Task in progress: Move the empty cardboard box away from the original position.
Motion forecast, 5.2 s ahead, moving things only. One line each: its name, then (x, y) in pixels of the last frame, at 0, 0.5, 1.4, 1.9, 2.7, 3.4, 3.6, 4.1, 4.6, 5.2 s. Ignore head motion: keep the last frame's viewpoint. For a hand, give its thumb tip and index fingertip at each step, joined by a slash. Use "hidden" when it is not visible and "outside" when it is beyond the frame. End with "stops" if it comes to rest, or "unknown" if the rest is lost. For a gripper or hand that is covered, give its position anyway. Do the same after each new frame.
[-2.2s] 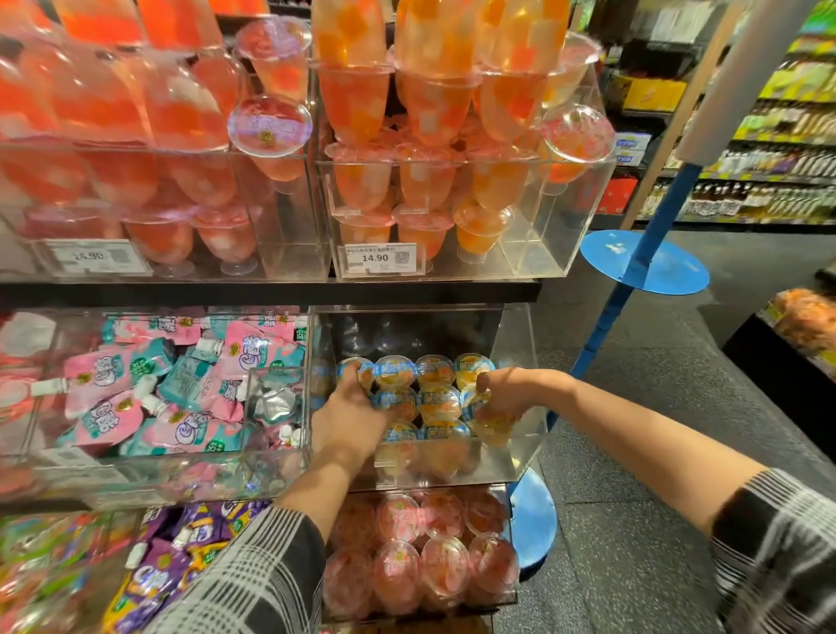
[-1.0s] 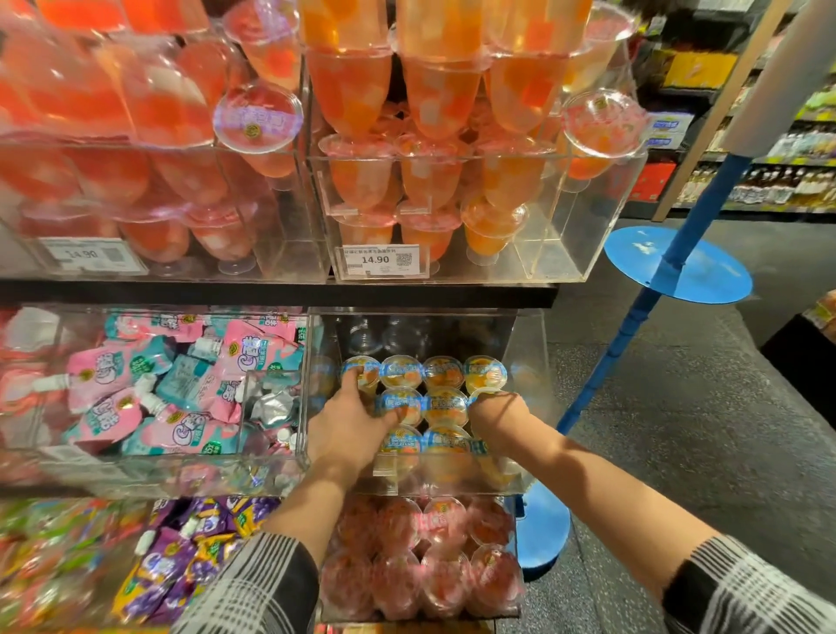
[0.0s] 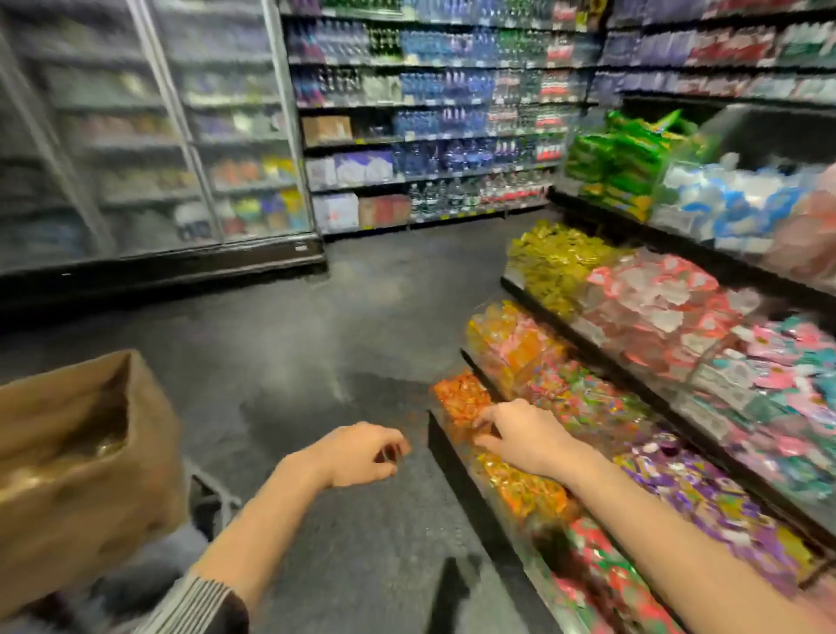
yellow jelly cup with blue-striped lid: hidden hidden hidden (28, 578) outside outside outside outside (221, 335) (587, 420)
yellow jelly cup with blue-striped lid: hidden hidden outside outside outside outside outside outside (190, 379) (583, 502)
left hand: (396, 466)/(408, 452) (37, 561)/(56, 541) outside outside outside outside outside outside (217, 368)/(227, 318) (597, 471)/(597, 399)
right hand: (474, 434)/(469, 424) (114, 473)/(121, 467) outside (2, 588)/(47, 559) outside outside outside outside/(22, 358) (166, 379)/(237, 373) (523, 496)/(608, 481)

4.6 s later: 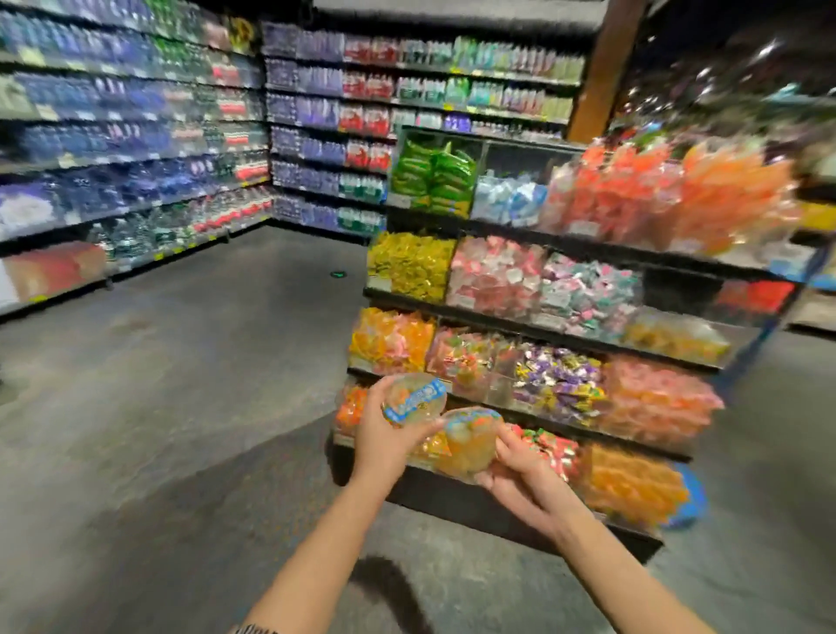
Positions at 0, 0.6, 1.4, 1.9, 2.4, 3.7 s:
yellow jelly cup with blue-striped lid: (414, 400) (632, 320) (631, 272) (630, 274) (643, 271) (670, 298)
yellow jelly cup with blue-striped lid: (468, 439) (681, 345) (682, 286) (647, 291) stops
left hand: (445, 427)/(406, 382) (655, 338)/(627, 309) (648, 282)/(623, 265) (640, 286)/(624, 272) (655, 280)/(638, 266) (645, 281)/(642, 279)
right hand: (480, 442)/(458, 420) (677, 354)/(654, 341) (674, 295)/(684, 285) (639, 300)/(642, 296) (652, 302)/(656, 293) (668, 308)/(666, 301)

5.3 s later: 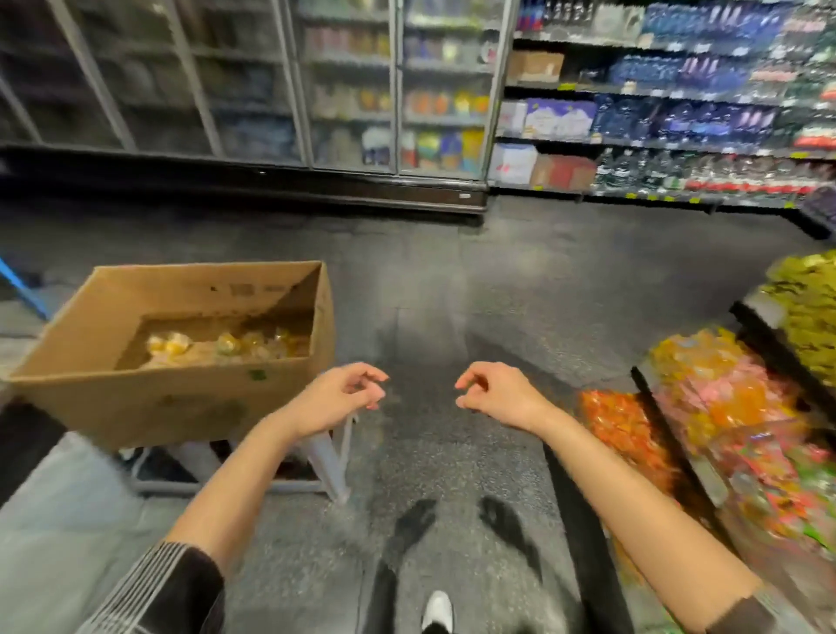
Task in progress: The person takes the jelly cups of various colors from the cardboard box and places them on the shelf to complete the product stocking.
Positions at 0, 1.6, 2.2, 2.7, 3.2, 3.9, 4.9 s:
yellow jelly cup with blue-striped lid: hidden (143, 421) (93, 358) (65, 358) (65, 360) (101, 285) outside
yellow jelly cup with blue-striped lid: hidden hidden hidden hidden (122, 390) (140, 271) outside
left hand: (381, 394)/(389, 385) (43, 358)/(64, 346) (75, 351)/(70, 347) (71, 367)/(47, 358) (73, 361)/(62, 356) (115, 301)/(96, 278) outside
right hand: (459, 401)/(459, 394) (117, 425)/(147, 423) (91, 362)/(86, 371) (130, 407)/(128, 413) (105, 401)/(120, 408) (138, 298)/(154, 268) outside

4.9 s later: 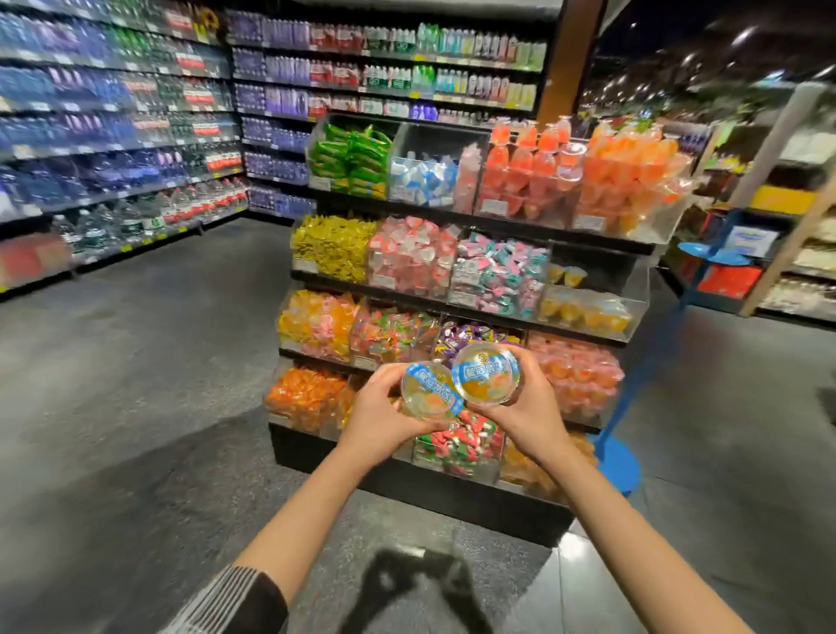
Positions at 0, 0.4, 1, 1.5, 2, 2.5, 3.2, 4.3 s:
yellow jelly cup with blue-striped lid: (432, 392) (558, 347) (585, 280) (577, 269) (579, 277) (586, 277) (621, 274) (623, 276)
yellow jelly cup with blue-striped lid: (486, 374) (607, 361) (621, 290) (614, 280) (593, 286) (601, 272) stops
left hand: (454, 428)/(431, 374) (579, 375)/(552, 331) (598, 298)/(581, 273) (597, 277)/(570, 268) (590, 280)/(566, 270) (599, 279)/(572, 272) (586, 281)/(574, 270) (584, 283)/(589, 273)
right hand: (461, 404)/(487, 351) (588, 376)/(615, 341) (611, 299)/(629, 280) (606, 281)/(616, 279) (588, 287)/(597, 287) (598, 271)/(598, 278) (617, 280)/(620, 267) (618, 284)/(610, 278)

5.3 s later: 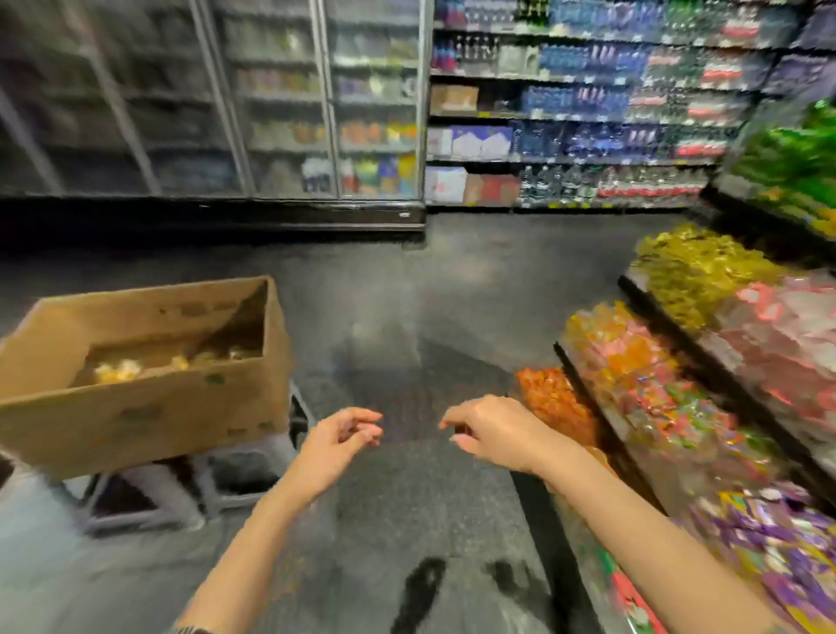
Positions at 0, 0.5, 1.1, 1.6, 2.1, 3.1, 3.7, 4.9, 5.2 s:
yellow jelly cup with blue-striped lid: hidden hidden (204, 391) (204, 391) (204, 393) (125, 386) (120, 350) (554, 379) (800, 555)
yellow jelly cup with blue-striped lid: hidden hidden hidden hidden (228, 384) (231, 382) (169, 342) (609, 451) outside
left hand: (369, 436)/(380, 424) (143, 407)/(146, 391) (81, 367)/(81, 360) (109, 396)/(114, 399) (117, 396)/(122, 393) (125, 390)/(121, 378) (126, 345)/(125, 347) (534, 430)/(570, 362) (775, 631)/(823, 542)
right hand: (448, 429)/(434, 417) (224, 367)/(218, 368) (191, 351)/(188, 352) (193, 396)/(198, 378) (201, 400)/(208, 384) (216, 388)/(249, 375) (167, 355)/(179, 339) (545, 487)/(620, 459) outside

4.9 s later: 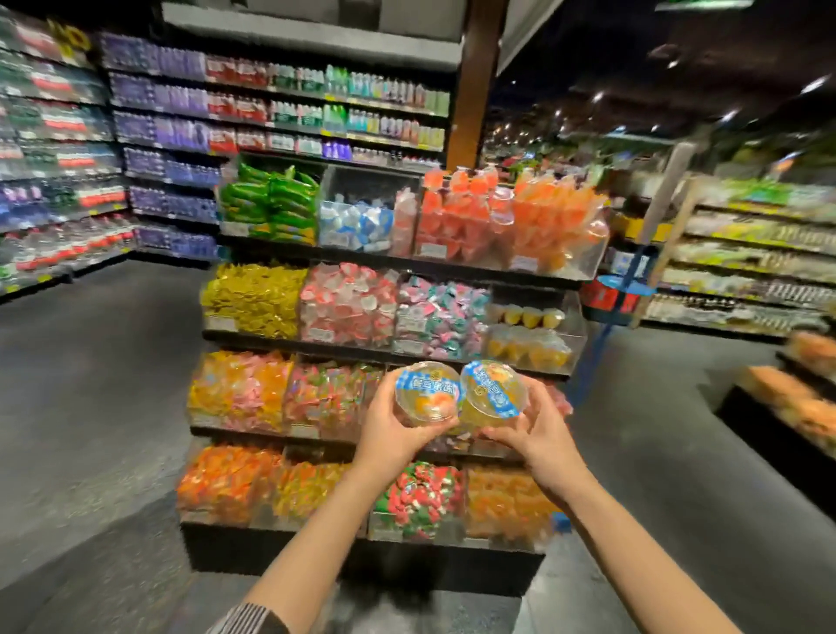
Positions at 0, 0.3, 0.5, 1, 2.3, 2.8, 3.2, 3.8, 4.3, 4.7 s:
yellow jelly cup with blue-striped lid: (428, 393) (520, 369) (531, 357) (515, 318) (508, 319) (510, 314) (514, 306) hidden hidden hidden
yellow jelly cup with blue-striped lid: (491, 392) (575, 382) (576, 370) (564, 325) (526, 320) (525, 318) (535, 309) hidden hidden hidden
left hand: (453, 426)/(423, 378) (541, 396)/(517, 359) (547, 380)/(530, 349) (530, 330)/(513, 314) (513, 319)/(500, 309) (515, 316)/(503, 296) (487, 309)/(491, 297) (304, 520)/(293, 504) outside unknown
right hand: (484, 442)/(497, 390) (546, 419)/(572, 377) (555, 400)/(574, 366) (557, 344)/(567, 325) (517, 329)/(531, 322) (516, 327)/(536, 318) (517, 326)/(532, 317) (323, 473)/(310, 464) outside outside

